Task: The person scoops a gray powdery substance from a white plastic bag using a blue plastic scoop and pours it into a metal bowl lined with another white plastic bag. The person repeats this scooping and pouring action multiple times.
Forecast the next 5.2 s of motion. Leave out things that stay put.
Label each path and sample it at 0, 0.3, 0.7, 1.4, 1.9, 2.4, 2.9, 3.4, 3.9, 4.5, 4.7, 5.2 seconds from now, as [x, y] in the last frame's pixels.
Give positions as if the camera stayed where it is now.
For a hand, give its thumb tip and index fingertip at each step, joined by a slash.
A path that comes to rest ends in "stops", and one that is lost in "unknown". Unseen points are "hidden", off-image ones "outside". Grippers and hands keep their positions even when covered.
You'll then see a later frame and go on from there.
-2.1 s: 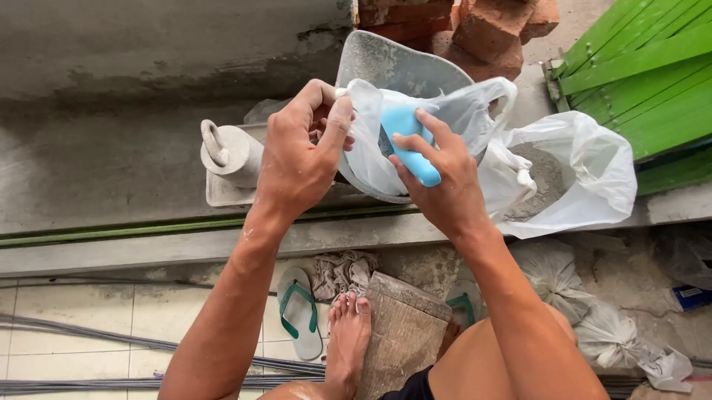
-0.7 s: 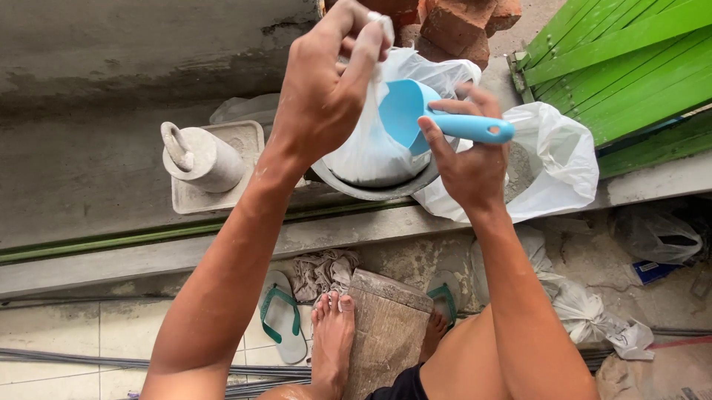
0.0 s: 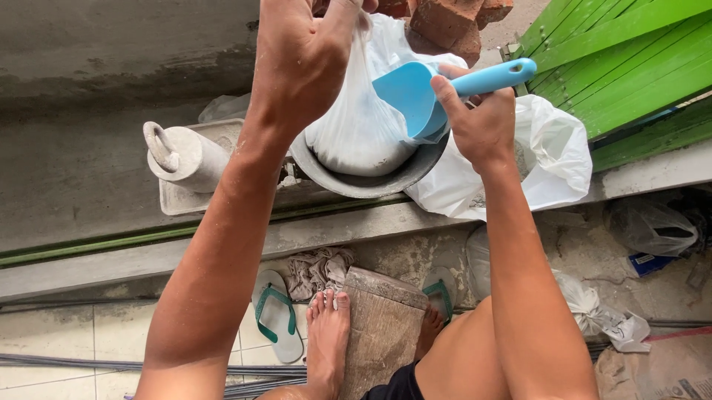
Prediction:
blue plastic scoop: [434, 94] [456, 70] [494, 41] [440, 119] [391, 120] [430, 123] [390, 131] [430, 106] [417, 120] [417, 112] [410, 115] [379, 124]
white plastic bag with loop handles: [365, 111] [359, 102] [370, 94] [370, 110] [366, 129] [376, 123] [360, 127] [366, 122] [368, 118] [361, 119] [361, 116] [359, 111]
left hand: outside/[367, 14] outside/[328, 34] outside/[328, 21] [309, 82]/[309, 85] [358, 133]/[300, 101] [338, 121]/[343, 136] [335, 93]/[340, 126] [312, 81]/[309, 110] [321, 73]/[324, 107] [312, 68]/[317, 103] [312, 70]/[318, 105] [317, 74]/[322, 109]
right hand: [435, 80]/[440, 70] [462, 46]/[464, 39] [535, 7]/[527, 39] [410, 124]/[438, 68] [383, 144]/[381, 123] [428, 117]/[434, 99] [380, 133]/[386, 113] [467, 97]/[464, 88] [413, 127]/[415, 122] [426, 112]/[429, 109] [416, 114]/[418, 113] [379, 124]/[383, 124]

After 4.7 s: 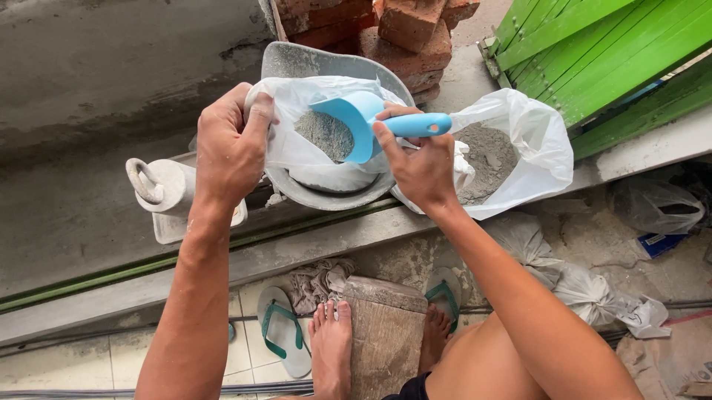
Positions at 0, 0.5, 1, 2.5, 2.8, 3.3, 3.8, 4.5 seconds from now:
blue plastic scoop: [373, 126] [344, 138] [377, 119] [390, 66] [380, 70] [390, 63] [570, 115] [586, 181]
left hand: [267, 97]/[277, 128] [272, 100]/[283, 132] [272, 96]/[279, 126] [354, 110]/[330, 86] [343, 102]/[351, 64] [335, 95]/[347, 64] [552, 144]/[536, 121] [448, 188]/[466, 182]
right hand: [377, 124]/[381, 123] [344, 138]/[349, 137] [408, 108]/[410, 109] [476, 70]/[454, 83] [461, 76]/[437, 86] [494, 95]/[510, 47] [671, 155]/[626, 127] [651, 189]/[633, 168]

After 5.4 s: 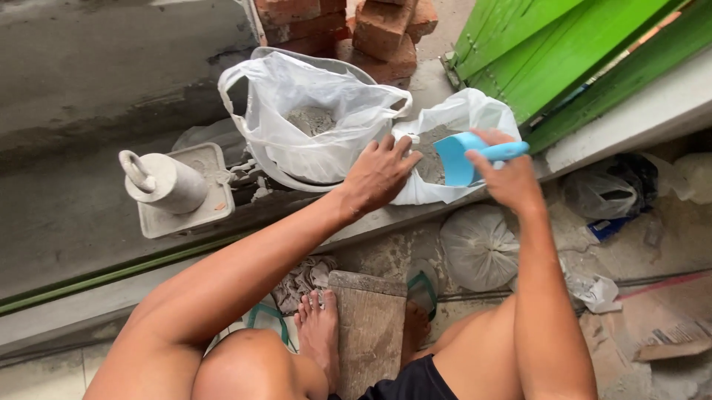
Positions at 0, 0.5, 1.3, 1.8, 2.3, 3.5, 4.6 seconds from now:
blue plastic scoop: [472, 156] [524, 81] [334, 134] [338, 130] [324, 146] [388, 83] [450, 61]
left hand: [407, 168]/[412, 160] [356, 59]/[362, 45] [267, 90]/[277, 97] [278, 76]/[287, 84] [268, 84]/[278, 63] [328, 106]/[328, 109] [389, 92]/[381, 102]
right hand: [463, 150]/[472, 128] [576, 116]/[582, 85] [325, 152]/[322, 137] [335, 139]/[335, 126] [319, 148]/[318, 138] [405, 95]/[406, 84] [500, 93]/[495, 79]

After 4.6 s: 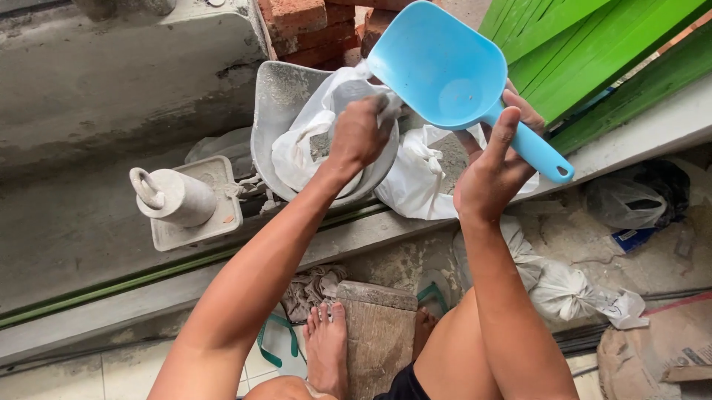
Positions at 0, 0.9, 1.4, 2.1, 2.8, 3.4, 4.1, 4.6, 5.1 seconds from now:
blue plastic scoop: [458, 82] [400, 122] [335, 152] [342, 133] [397, 100] [581, 137] [496, 165] [486, 165] [488, 160]
white plastic bag with loop handles: [325, 131] [326, 158] [326, 134] [312, 137] [309, 135] stops
left hand: [398, 107]/[389, 117] [301, 140]/[291, 148] [275, 103]/[270, 129] [264, 97]/[259, 115] [234, 88]/[233, 105] [462, 188]/[475, 131] [430, 211]/[423, 171] [418, 224]/[416, 183] [423, 232]/[421, 188]
right hand: [512, 116]/[506, 99] [436, 154]/[438, 119] [330, 173]/[323, 158] [359, 124]/[356, 123] [470, 102]/[449, 97] [659, 166]/[632, 144] [493, 162]/[509, 140] [473, 176]/[478, 150] [481, 160]/[488, 148]

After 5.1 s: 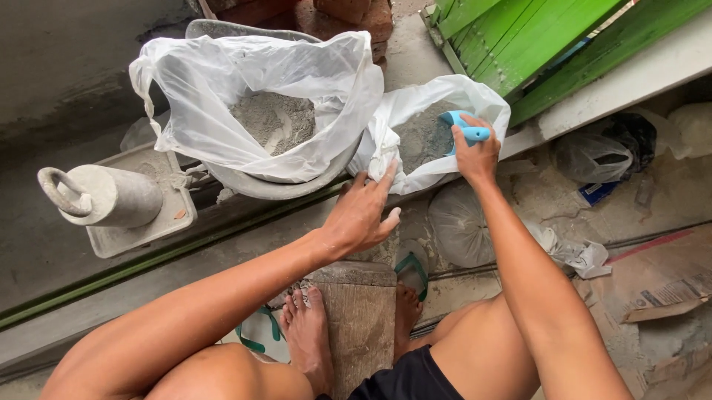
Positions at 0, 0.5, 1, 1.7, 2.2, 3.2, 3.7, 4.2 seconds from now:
blue plastic scoop: [463, 127] [449, 133] [433, 131] [451, 147] [489, 136] [405, 92] [303, 116] [269, 138]
white plastic bag with loop handles: [261, 108] [261, 108] [261, 108] [261, 108] [261, 108] [263, 121] [278, 121] [277, 119]
left hand: [399, 214]/[395, 165] [399, 205]/[391, 158] [399, 193]/[390, 147] [415, 184]/[395, 132] [411, 163]/[392, 109] [210, 96]/[147, 70] [200, 90]/[218, 106] [192, 9]/outside
right hand: [455, 127]/[463, 113] [462, 129]/[464, 122] [448, 128]/[451, 119] [485, 154]/[480, 142] [535, 150]/[523, 138] [477, 100]/[455, 87] [330, 106]/[331, 82] [270, 164]/[245, 126]

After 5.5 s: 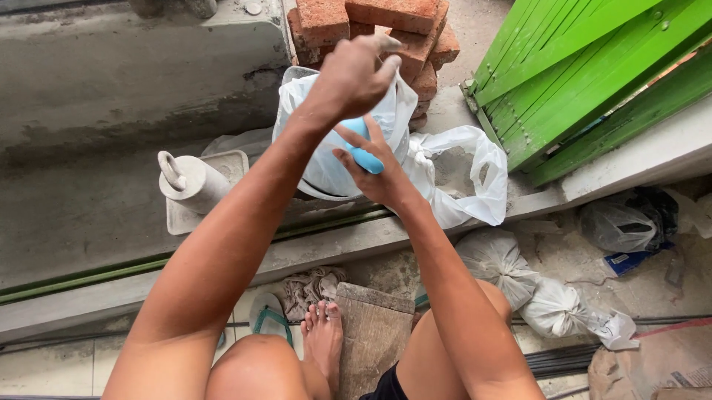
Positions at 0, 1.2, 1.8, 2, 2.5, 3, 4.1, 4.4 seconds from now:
blue plastic scoop: [358, 142] [367, 144] [371, 142] [373, 142] [493, 105] [495, 177] [462, 169] [462, 174]
white plastic bag with loop handles: [345, 128] [363, 136] [332, 137] [329, 138] [339, 129] stops
left hand: [401, 59]/[403, 47] [324, 116]/[319, 127] [269, 77]/[281, 84] [286, 84]/[286, 84] [369, 90]/[395, 78] [433, 215]/[445, 171] [436, 185]/[434, 162] [438, 188]/[434, 163]
right hand: [337, 152]/[331, 124] [359, 157]/[361, 123] [370, 160]/[359, 137] [387, 147]/[377, 123] [582, 136]/[553, 107] [488, 182]/[505, 157] [468, 166]/[473, 159] [473, 172]/[476, 167]

